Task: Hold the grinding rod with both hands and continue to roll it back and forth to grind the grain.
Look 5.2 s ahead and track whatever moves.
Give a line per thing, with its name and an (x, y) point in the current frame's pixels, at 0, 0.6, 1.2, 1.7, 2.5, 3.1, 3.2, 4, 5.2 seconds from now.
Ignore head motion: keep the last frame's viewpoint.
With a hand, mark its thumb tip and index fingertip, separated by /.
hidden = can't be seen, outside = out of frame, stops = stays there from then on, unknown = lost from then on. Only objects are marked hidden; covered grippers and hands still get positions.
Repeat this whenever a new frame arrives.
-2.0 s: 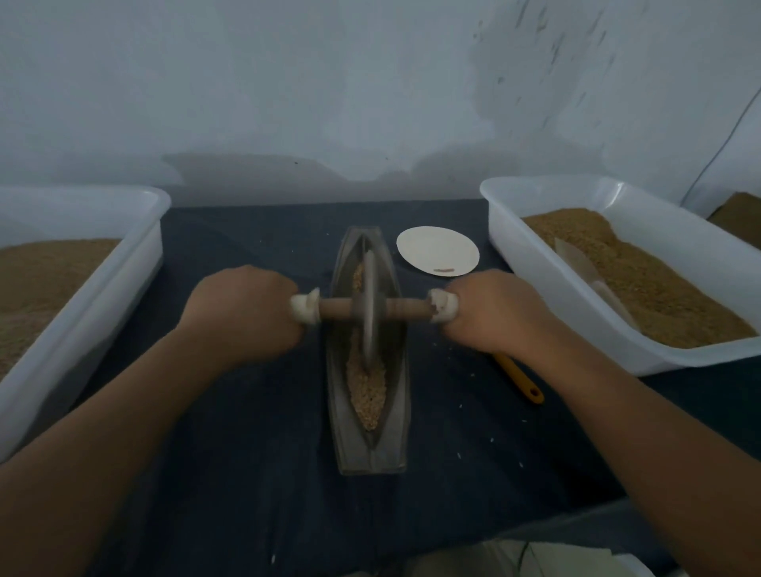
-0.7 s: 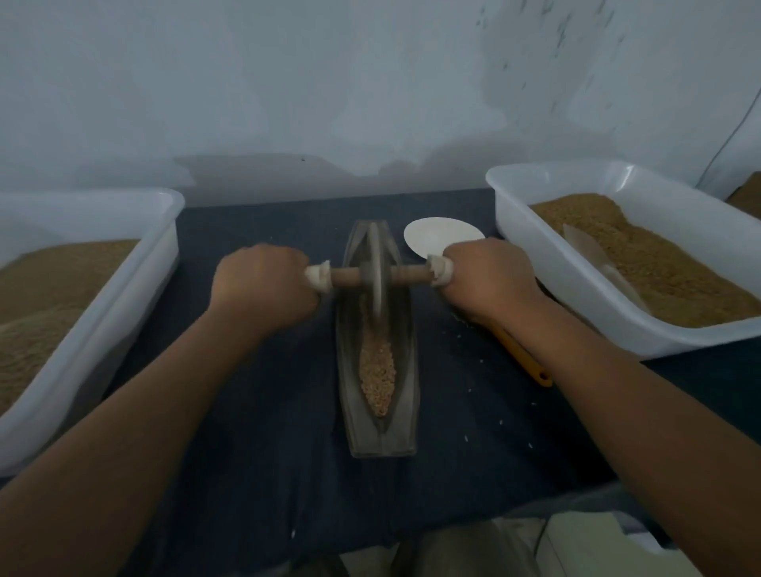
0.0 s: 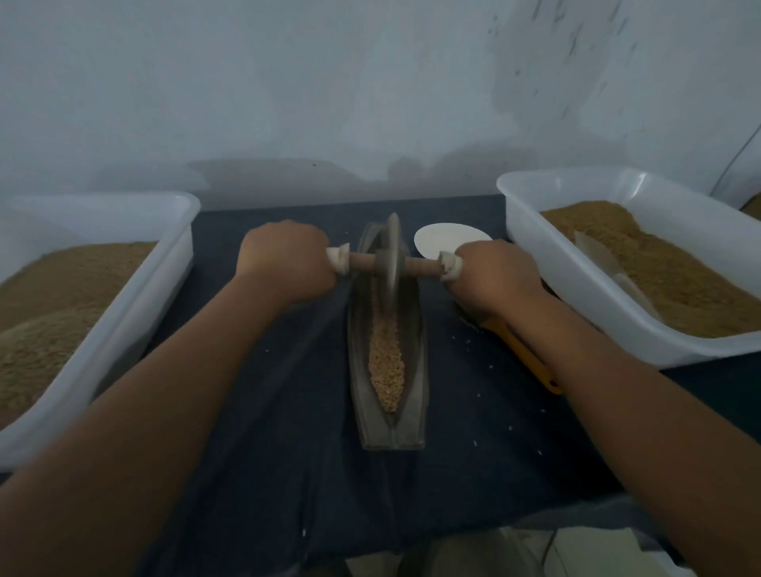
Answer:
metal grinding wheel with wooden rod: (391, 264) (387, 271) (383, 284) (395, 321) (392, 288) (387, 297) (385, 266) (395, 268) (390, 270)
left hand: (340, 265)/(308, 270) (329, 277)/(306, 282) (325, 291)/(299, 300) (320, 332)/(287, 336) (330, 292)/(303, 296) (326, 305)/(297, 313) (332, 272)/(303, 278) (345, 270)/(315, 270) (325, 278)/(306, 279)
right hand: (446, 267)/(462, 280) (447, 272)/(463, 281) (451, 288)/(471, 292) (463, 334)/(483, 337) (451, 293)/(470, 299) (450, 301)/(474, 306) (448, 268)/(466, 276) (451, 272)/(466, 289) (449, 274)/(468, 285)

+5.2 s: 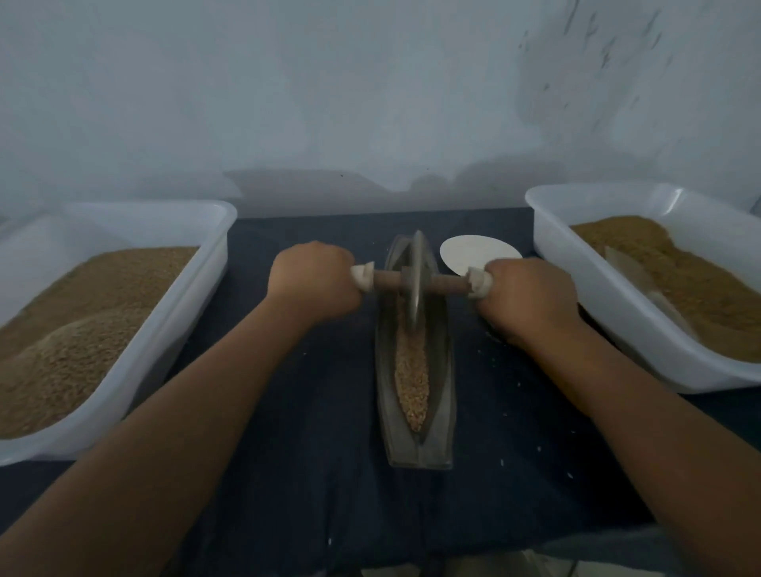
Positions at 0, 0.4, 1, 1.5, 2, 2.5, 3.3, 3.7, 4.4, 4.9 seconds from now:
metal grinding wheel with wooden rod: (416, 282) (412, 340) (412, 336) (415, 298) (415, 270) (417, 290) (417, 278) (415, 305) (419, 285) (418, 329)
left hand: (353, 287)/(334, 288) (335, 356)/(307, 358) (336, 352)/(307, 355) (353, 303)/(328, 308) (366, 275)/(338, 278) (355, 294)/(333, 297) (364, 280)/(337, 284) (349, 313)/(325, 320) (355, 287)/(335, 289) (345, 339)/(313, 342)
right hand: (476, 288)/(495, 298) (489, 340)/(509, 348) (488, 333)/(506, 343) (482, 302)/(494, 309) (476, 277)/(491, 283) (477, 297)/(497, 305) (472, 280)/(493, 293) (482, 307)/(502, 315) (475, 295)/(494, 305) (487, 332)/(507, 342)

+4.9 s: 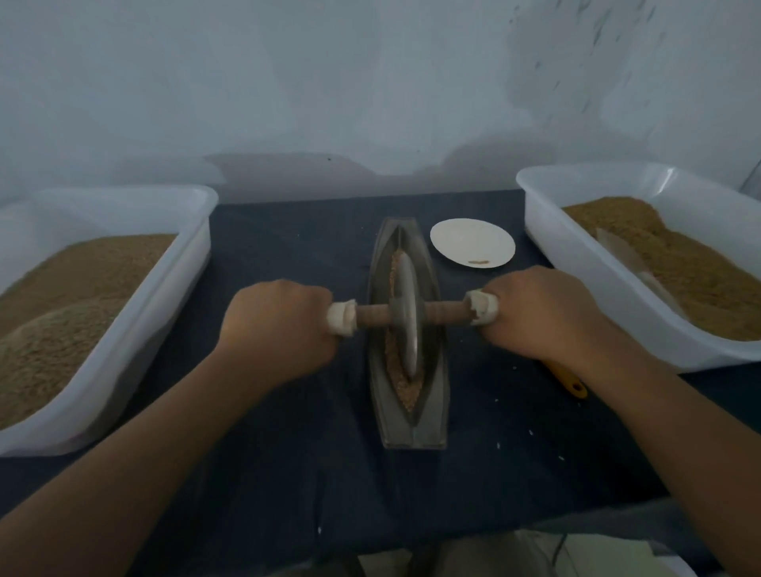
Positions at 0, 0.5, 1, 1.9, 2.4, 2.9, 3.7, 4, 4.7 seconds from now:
metal grinding wheel with wooden rod: (408, 314) (406, 315) (410, 273) (407, 318) (407, 315) (409, 277) (415, 324) (404, 258) (410, 257)
left hand: (334, 325)/(301, 329) (332, 326)/(304, 330) (349, 279)/(326, 280) (332, 335)/(305, 336) (326, 334)/(306, 332) (344, 287)/(322, 291) (331, 336)/(307, 332) (350, 264)/(328, 270) (358, 260)/(329, 268)
right hand: (478, 316)/(498, 326) (486, 330)/(500, 334) (475, 283)/(490, 294) (485, 334)/(504, 336) (480, 311)/(494, 321) (475, 281)/(484, 290) (493, 344)/(494, 340) (463, 266)/(482, 269) (464, 261)/(482, 271)

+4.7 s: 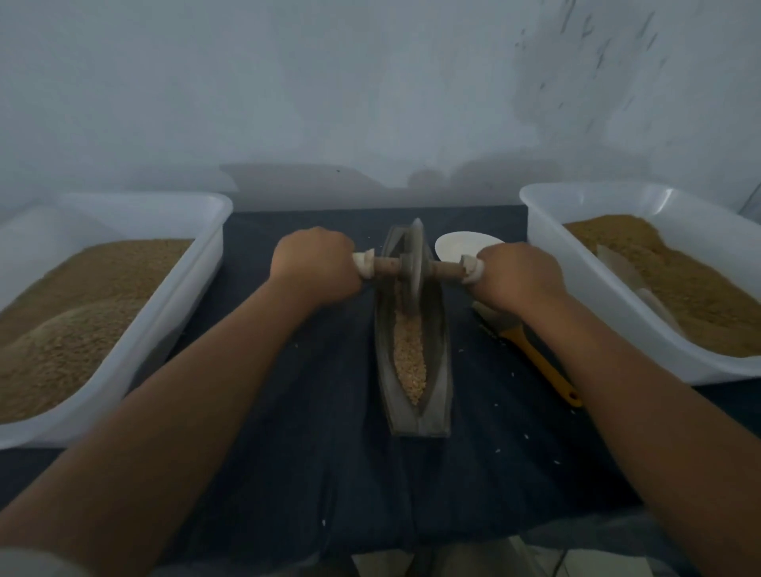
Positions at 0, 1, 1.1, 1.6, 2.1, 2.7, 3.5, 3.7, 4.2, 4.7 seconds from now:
metal grinding wheel with wooden rod: (415, 268) (416, 325) (416, 297) (414, 331) (412, 291) (413, 274) (412, 330) (416, 301) (415, 326) (412, 325)
left hand: (365, 269)/(336, 276) (340, 337)/(313, 336) (351, 304)/(327, 304) (342, 340)/(311, 341) (349, 302)/(329, 304) (356, 279)/(336, 284) (344, 340)/(312, 345) (351, 306)/(326, 311) (345, 333)/(315, 335) (342, 336)/(314, 341)
right hand: (468, 272)/(484, 283) (488, 343)/(498, 343) (475, 308)/(491, 314) (491, 347)/(490, 346) (479, 299)/(493, 306) (473, 283)/(487, 288) (488, 345)/(493, 343) (478, 314)/(495, 318) (489, 342)/(483, 341) (486, 340)/(496, 342)

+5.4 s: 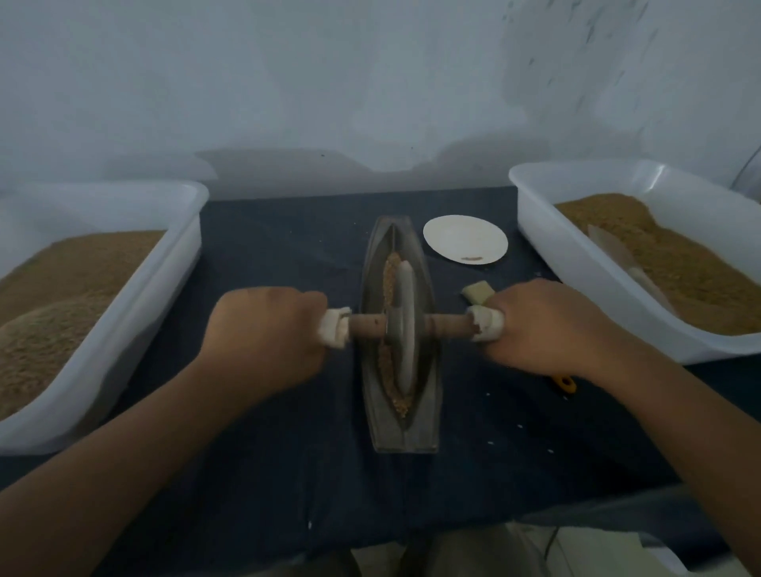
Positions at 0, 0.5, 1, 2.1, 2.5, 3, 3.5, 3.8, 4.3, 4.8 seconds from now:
metal grinding wheel with wooden rod: (404, 326) (406, 299) (398, 264) (397, 256) (403, 308) (405, 320) (393, 276) (399, 292) (403, 315) (399, 307)
left hand: (320, 331)/(295, 332) (329, 302)/(306, 308) (339, 268)/(316, 276) (342, 259)/(320, 267) (326, 321)/(300, 325) (328, 326)/(298, 331) (335, 286)/(312, 299) (330, 296)/(307, 300) (330, 322)/(295, 328) (323, 322)/(300, 323)
right hand: (486, 339)/(506, 340) (470, 312)/(483, 316) (459, 269)/(479, 278) (459, 260)/(477, 267) (470, 318)/(492, 320) (482, 337)/(465, 328) (467, 278)/(481, 282) (470, 305)/(487, 309) (481, 328)/(497, 329) (480, 321)/(493, 323)

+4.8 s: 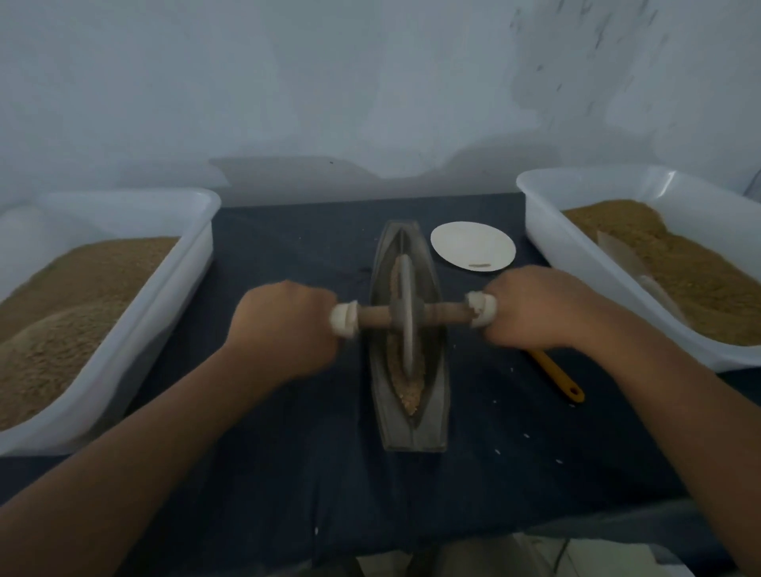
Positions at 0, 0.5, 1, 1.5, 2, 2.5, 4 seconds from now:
metal grinding wheel with wooden rod: (407, 314) (406, 282) (408, 266) (408, 260) (409, 277) (404, 306) (412, 282)
left hand: (331, 328)/(308, 329) (342, 292)/(320, 298) (348, 273)/(326, 276) (354, 264)/(333, 265) (343, 283)/(322, 286) (335, 320)/(310, 322) (345, 284)/(325, 292)
right hand: (487, 329)/(501, 331) (474, 291)/(489, 295) (467, 273)/(483, 281) (462, 268)/(483, 277) (467, 285)/(488, 295) (474, 311)/(496, 317) (471, 284)/(490, 293)

